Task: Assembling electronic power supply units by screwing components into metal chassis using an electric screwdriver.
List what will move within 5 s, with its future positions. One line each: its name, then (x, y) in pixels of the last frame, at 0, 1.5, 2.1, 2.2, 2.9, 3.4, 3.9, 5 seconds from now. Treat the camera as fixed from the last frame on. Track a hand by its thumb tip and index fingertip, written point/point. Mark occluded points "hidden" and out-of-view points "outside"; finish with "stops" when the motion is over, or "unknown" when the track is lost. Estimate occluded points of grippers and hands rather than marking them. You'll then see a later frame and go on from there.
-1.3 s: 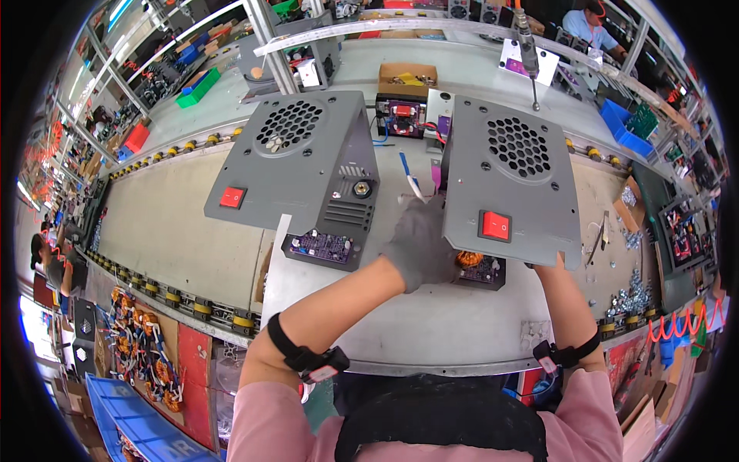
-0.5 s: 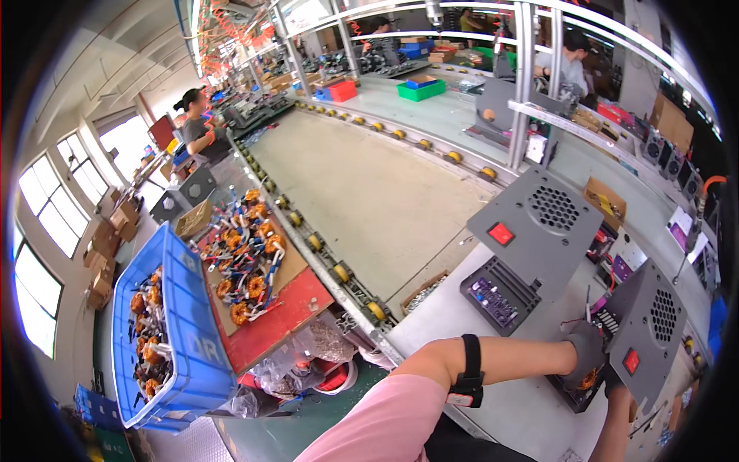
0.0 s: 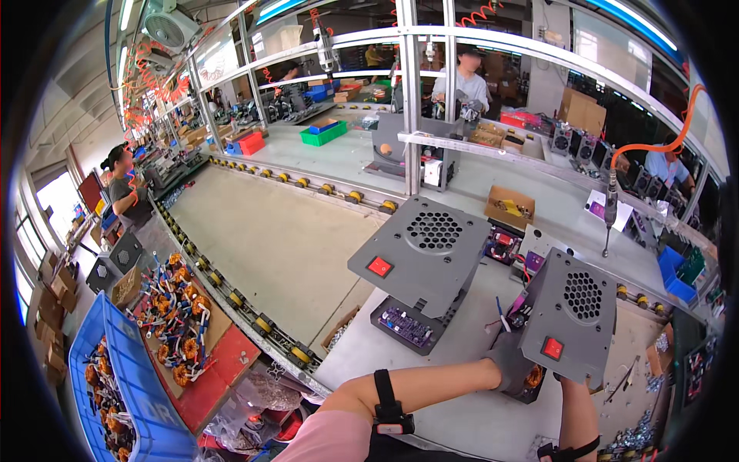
gray metal chassis with red switch: (566, 320) hidden hidden (572, 306) (578, 325) (567, 339) (574, 332) (627, 320)
gray conveyor work pallet: (462, 364) (462, 364) (462, 364) (461, 365) (477, 347) (475, 361) (492, 358) (563, 372)
left hand: (517, 381)/(533, 355) (500, 398)/(521, 366) (506, 395)/(527, 361) (499, 399)/(523, 364) (435, 430)/(459, 408) (436, 431)/(462, 409) (461, 438)/(483, 413) (498, 400)/(519, 377)

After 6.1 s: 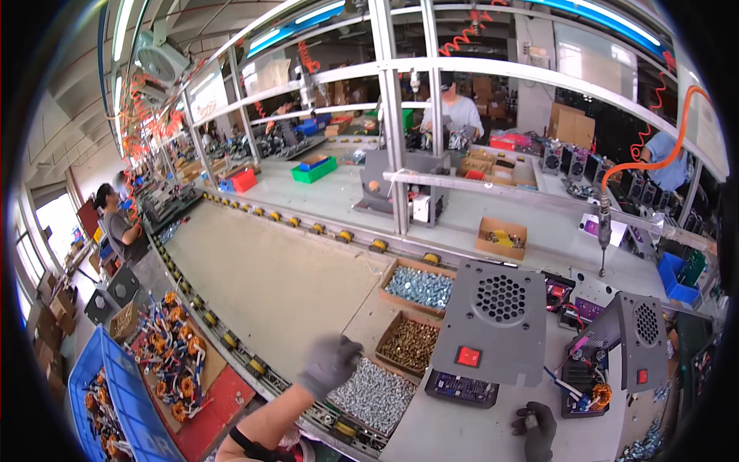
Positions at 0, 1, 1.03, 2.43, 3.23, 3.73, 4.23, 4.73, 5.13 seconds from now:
copper toroidal coil with leads: hidden (184, 370) (185, 368) (410, 384) (404, 386) hidden hidden hidden hidden
left hand: (355, 358)/(359, 350) (204, 366)/(185, 361) (206, 364)/(186, 357) (392, 376)/(420, 370) (411, 392)/(421, 363) (465, 376)/(471, 364) (478, 382)/(484, 372) (457, 385)/(471, 366) (460, 387)/(476, 363)
right hand: (529, 415)/(530, 403) (525, 416)/(525, 406) (525, 417)/(526, 406) (522, 418)/(525, 406) (482, 388)/(470, 385) (483, 350)/(485, 334) (483, 351)/(478, 339) (470, 350)/(477, 340) (464, 343)/(465, 336)

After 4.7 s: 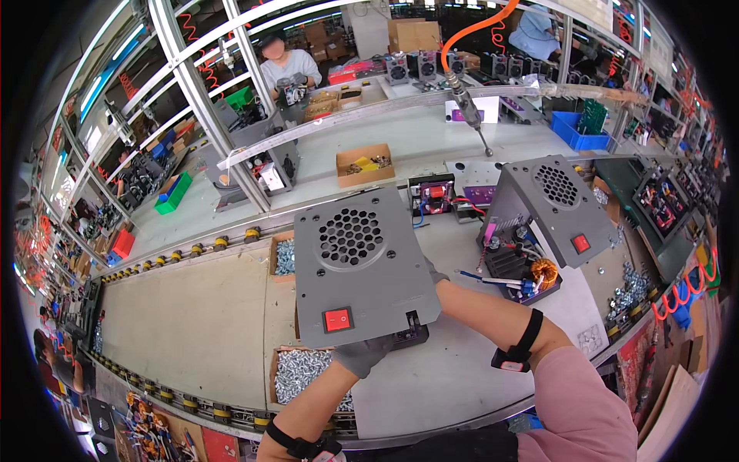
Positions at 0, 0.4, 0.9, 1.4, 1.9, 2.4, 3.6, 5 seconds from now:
left hand: (388, 328)/(387, 305) (391, 329)/(388, 301) (393, 329)/(390, 306) (395, 323)/(395, 306) (391, 325)/(391, 307) (396, 317)/(397, 299) (408, 311)/(407, 294) (416, 311)/(415, 294)
right hand: (382, 288)/(385, 275) (377, 283)/(375, 275) (383, 289)/(383, 276) (389, 286)/(382, 274) (402, 279)/(396, 266) (394, 278)/(387, 263) (389, 292)/(373, 280) (397, 287)/(381, 272)

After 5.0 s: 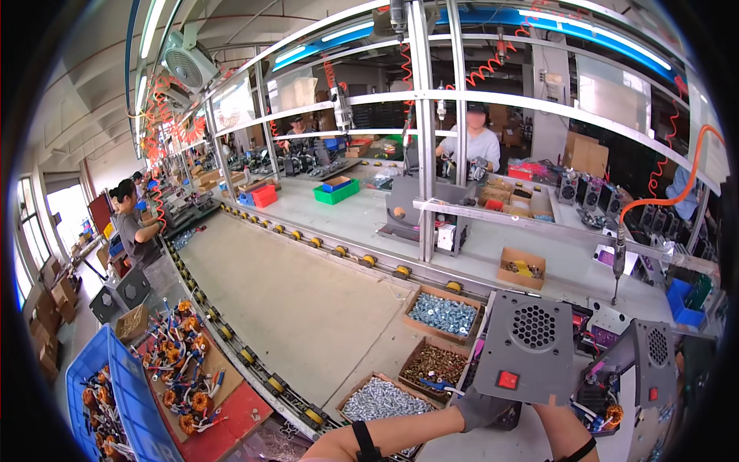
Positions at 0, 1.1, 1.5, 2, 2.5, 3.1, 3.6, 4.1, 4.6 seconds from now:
gray metal chassis with red switch: (637, 370) (637, 370) (636, 364) (610, 371) (561, 357) (554, 370) (556, 366) (550, 373) (544, 366)
gray metal chassis with red switch: (528, 350) (518, 349) (488, 338) (454, 343) (383, 326) stops
copper toroidal coil with leads: hidden hidden (495, 393) (482, 408) (414, 371) stops
hanging electric screwdriver: (619, 256) (619, 256) (619, 256) (619, 256) (619, 256) (654, 249) (645, 350) (593, 358) (599, 372)
left hand: (507, 402)/(516, 389) (504, 407)/(510, 394) (502, 414)/(499, 396) (493, 418)/(503, 390) (552, 408)/(552, 385) (535, 389)/(532, 366) (534, 415)/(535, 391) (529, 420)/(529, 407) (527, 420)/(525, 401)
right hand: (514, 376)/(509, 359) (505, 355)/(505, 345) (609, 395)/(615, 388) (595, 413)/(598, 407) (574, 377)/(578, 364) (637, 263)/(643, 257) (676, 280)/(670, 272) (650, 297)/(640, 293) (638, 305)/(627, 312)

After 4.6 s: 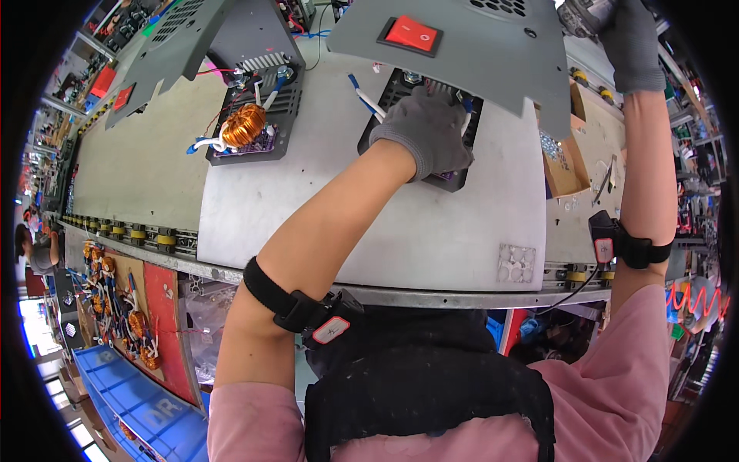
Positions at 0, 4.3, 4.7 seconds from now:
gray metal chassis with red switch: (456, 58) (432, 107) (460, 98)
gray metal chassis with red switch: (214, 60) (214, 60) (183, 65)
hanging electric screwdriver: (587, 15) hidden outside
left hand: (460, 154)/(449, 126) (465, 133)/(455, 104) (306, 112)/(289, 81)

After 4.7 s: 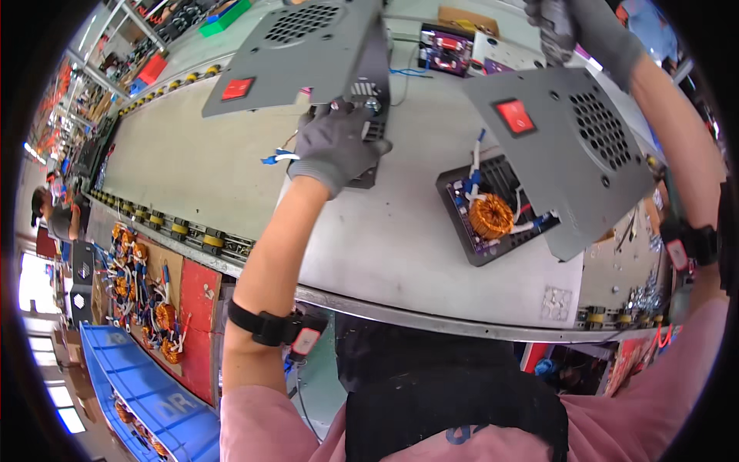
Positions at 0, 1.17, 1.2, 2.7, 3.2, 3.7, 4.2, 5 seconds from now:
gray metal chassis with red switch: (309, 67) (333, 67) (329, 69) hidden (389, 110) (387, 115) (342, 128) (315, 106)
copper toroidal coil with leads: hidden hidden hidden hidden (336, 177) (339, 187) (332, 185) (320, 180)
hanging electric screwdriver: (557, 29) outside outside hidden (425, 5) outside outside (597, 24)
left hand: (394, 143)/(378, 109) (378, 145)/(376, 134) (377, 144)/(375, 132) unknown

